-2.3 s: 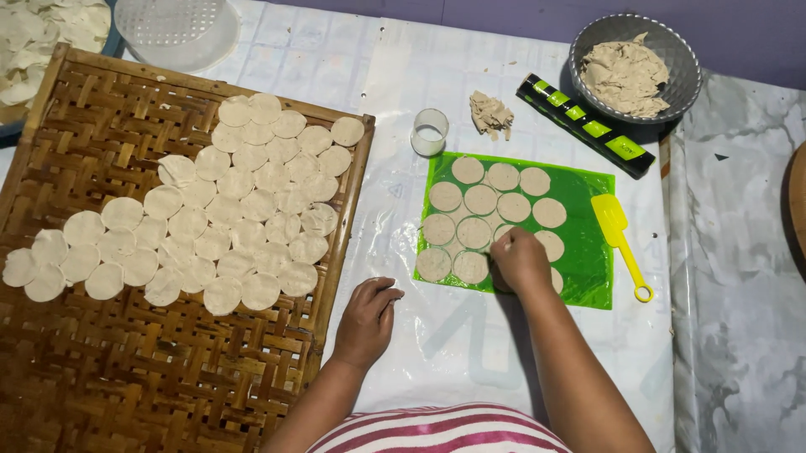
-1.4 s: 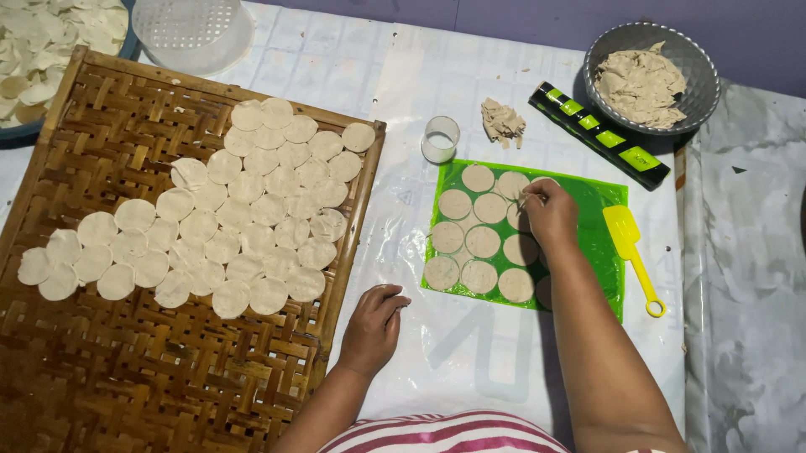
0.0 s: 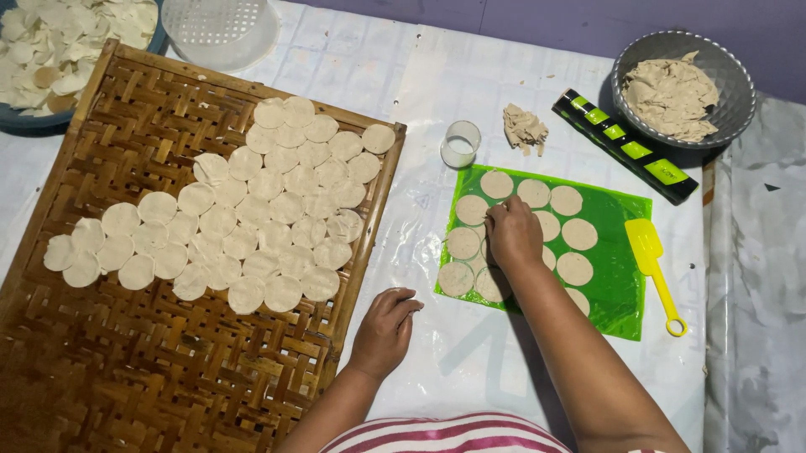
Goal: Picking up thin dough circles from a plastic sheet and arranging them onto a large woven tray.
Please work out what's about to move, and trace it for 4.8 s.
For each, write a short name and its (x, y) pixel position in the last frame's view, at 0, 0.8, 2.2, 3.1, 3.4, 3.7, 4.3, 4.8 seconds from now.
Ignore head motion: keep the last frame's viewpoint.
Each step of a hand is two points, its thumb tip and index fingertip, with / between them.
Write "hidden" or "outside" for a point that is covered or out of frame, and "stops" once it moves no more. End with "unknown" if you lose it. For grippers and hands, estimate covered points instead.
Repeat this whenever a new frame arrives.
small clump of dough scraps: hidden hidden (471, 295) (499, 259) (477, 272) (503, 250) (422, 313) (452, 225)
left hand: (409, 316)/(417, 307) (407, 316)/(416, 307) (409, 317)/(418, 308) (409, 318)/(418, 309) (409, 319)/(419, 310) (408, 317)/(418, 308) (416, 294)/(427, 292) (426, 244)/(419, 224)
right hand: (485, 222)/(490, 216) (495, 236)/(489, 236) (471, 295)/(473, 289) (502, 255)/(498, 250) (476, 271)/(479, 267) (523, 242)/(518, 241) (464, 284)/(461, 280) (644, 288)/(649, 269)

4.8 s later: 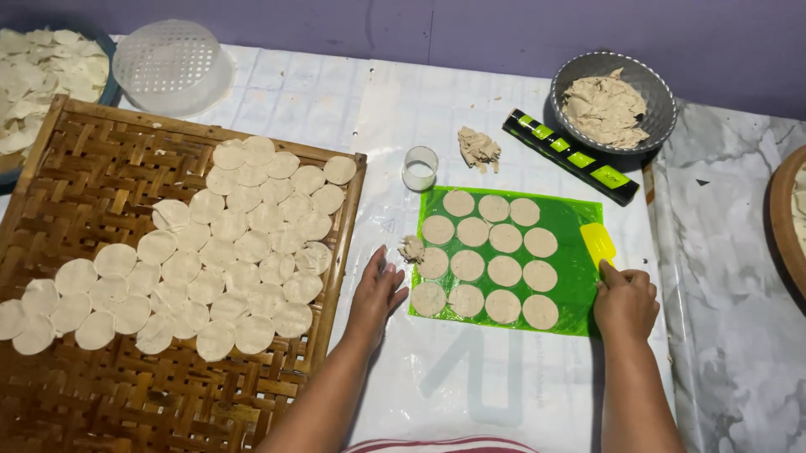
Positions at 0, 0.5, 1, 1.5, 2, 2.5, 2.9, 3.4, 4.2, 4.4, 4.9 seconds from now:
yellow plastic spatula: (604, 258) (599, 271) (579, 272) (569, 267) (462, 303) (398, 335) (420, 333) (433, 330) (533, 275) (589, 289) (575, 306)
small clump of dough scraps: (412, 249) (412, 249) (416, 250) (376, 216) stops
thin dough circle: (540, 242) (540, 242) (540, 242) (539, 239) (431, 283) (314, 304) (121, 257) (138, 232) (120, 237) stops
left hand: (390, 268)/(383, 249) (394, 323)/(397, 306) (416, 272)/(430, 261) (390, 265)/(407, 234) (398, 273)/(428, 290) (298, 304)/(302, 298) (121, 261)/(120, 253) (117, 229)/(118, 222) (382, 327)/(382, 298) (406, 345)/(405, 319) (405, 342)/(401, 313)
right hand: (601, 285)/(603, 266) (613, 289)/(608, 269) (609, 296)/(583, 274) (600, 293)/(571, 272) (505, 326)/(472, 299) (446, 351)/(407, 328) (468, 348)/(432, 327) (483, 346)/(445, 332) (538, 298)/(544, 277) (598, 309)/(601, 297) (572, 328)/(578, 310)

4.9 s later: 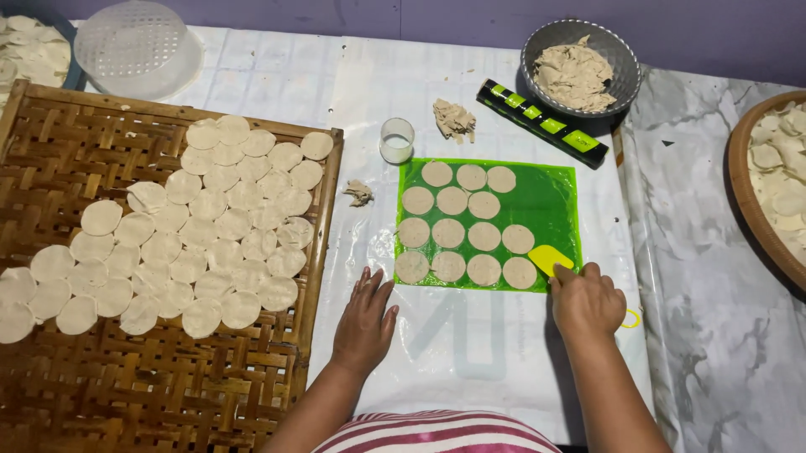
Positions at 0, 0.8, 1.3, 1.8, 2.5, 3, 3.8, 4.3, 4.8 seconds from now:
yellow plastic spatula: (555, 264) (543, 260) (468, 274) (392, 300) (429, 288) (433, 288) (503, 244) (518, 209) (520, 196)
thin dough circle: (518, 239) (521, 238) (437, 262) (354, 289) (82, 239) (79, 227) (56, 229) stops
left hand: (395, 308)/(390, 281) (397, 308)/(394, 282) (373, 277)/(394, 276) (347, 286)/(347, 282) (73, 240)/(72, 232) (56, 226)/(41, 211) (370, 293)/(372, 277) (370, 302)/(377, 294) (369, 301)/(376, 293)
right hand: (554, 287)/(559, 270) (544, 282)/(549, 266) (474, 293)/(472, 270) (408, 325)/(398, 304) (448, 309)/(437, 290) (451, 313)/(438, 292) (508, 266)/(511, 249) (514, 220)/(520, 215) (515, 208)/(522, 206)

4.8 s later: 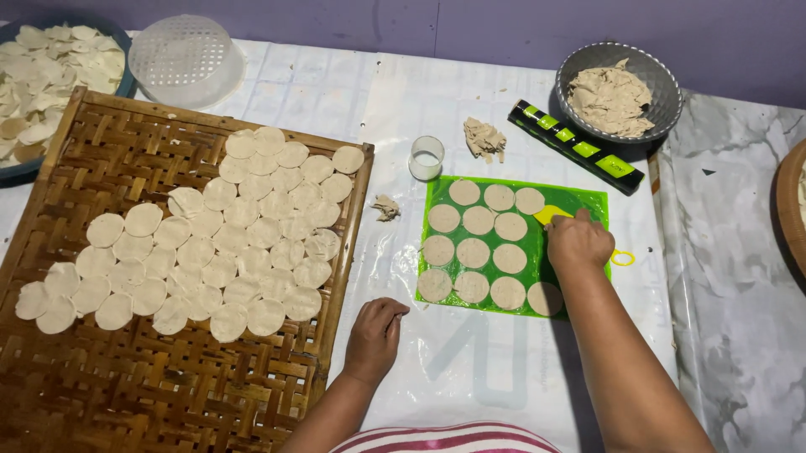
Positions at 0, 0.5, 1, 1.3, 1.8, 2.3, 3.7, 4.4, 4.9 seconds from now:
yellow plastic spatula: (554, 218) (552, 202) (419, 290) (398, 303) (450, 301) (462, 297) (549, 251) (532, 237) (449, 265)
thin dough circle: (529, 200) (536, 188) (388, 290) (369, 298) (99, 277) (89, 244) (71, 243) stops
thin dough circle: (510, 226) (510, 226) (510, 226) (510, 226) (510, 226) (510, 226) (510, 226) (508, 224) (419, 260)
left hand: (396, 318)/(404, 311) (394, 314)/(401, 308) (364, 276)/(399, 280) (364, 293)/(366, 288) (100, 276)/(95, 272) (75, 243)/(68, 239) (414, 316)/(405, 287) (409, 313)/(401, 286) (374, 275)/(397, 272)
right hand: (548, 230)/(556, 228) (544, 216)/(551, 205) (428, 309)/(418, 289) (407, 323)/(399, 305) (463, 315)/(453, 299) (471, 315)/(466, 298) (544, 262)/(551, 251) (523, 253)/(529, 239) (453, 282)/(448, 259)

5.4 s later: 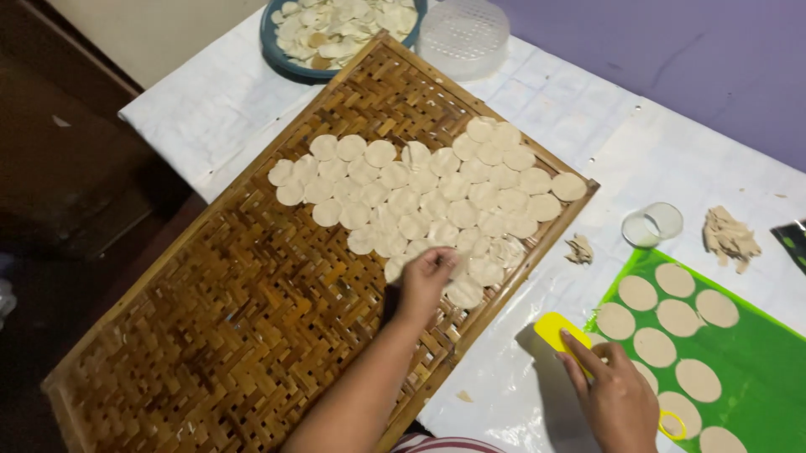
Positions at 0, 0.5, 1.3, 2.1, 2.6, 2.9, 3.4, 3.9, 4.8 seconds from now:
yellow plastic spatula: (565, 337) (588, 353) (591, 362) (748, 427) (729, 415) (723, 406) (648, 373) (570, 354) (589, 374)
thin dough circle: (453, 263) (293, 166) (295, 146) stops
thin dough circle: (698, 380) (698, 380) (698, 380) (698, 380) (698, 380) (693, 372) (611, 346) (486, 277) (318, 128)
left hand: (456, 259)/(457, 253) (297, 164)/(297, 157) (282, 139)/(259, 116) (554, 373)/(566, 339) (551, 373)/(558, 340) (554, 371)/(560, 341) (552, 319)/(566, 324) (478, 273)/(480, 268) (302, 123)/(305, 118)
right hand: (562, 359)/(566, 336) (591, 376)/(591, 353) (592, 386)/(595, 364) (734, 433)/(750, 429) (709, 422)/(721, 425) (697, 415)/(712, 408) (632, 390)/(644, 366) (564, 373)/(570, 354) (588, 385)/(593, 369)

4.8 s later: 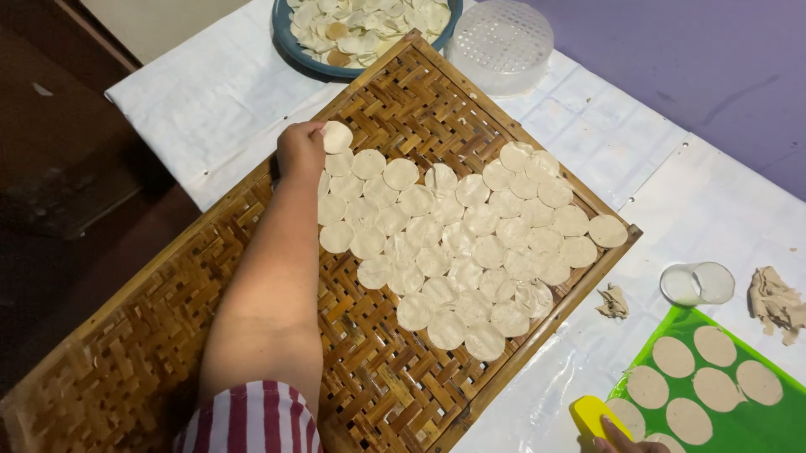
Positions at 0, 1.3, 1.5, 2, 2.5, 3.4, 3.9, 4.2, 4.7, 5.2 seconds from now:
yellow plastic spatula: (602, 422) outside outside outside outside outside (604, 431) (603, 432) (607, 441) (650, 441)
thin dough circle: outside outside outside outside outside (570, 427) (334, 165) (361, 158) (354, 139) (371, 143)
left hand: (318, 132)/(321, 126) (589, 438)/(611, 399) (588, 430)/(603, 392) (589, 429)/(599, 394) (588, 428)/(597, 395) (559, 395)/(559, 389) (338, 162)/(339, 155) (356, 144)/(355, 141) (346, 124)/(349, 120) (491, 237)/(497, 203)
right hand: (601, 433)/(607, 417) outside outside outside outside outside outside/(605, 435) (605, 448)/(610, 434) outside/(615, 443) outside/(655, 445)

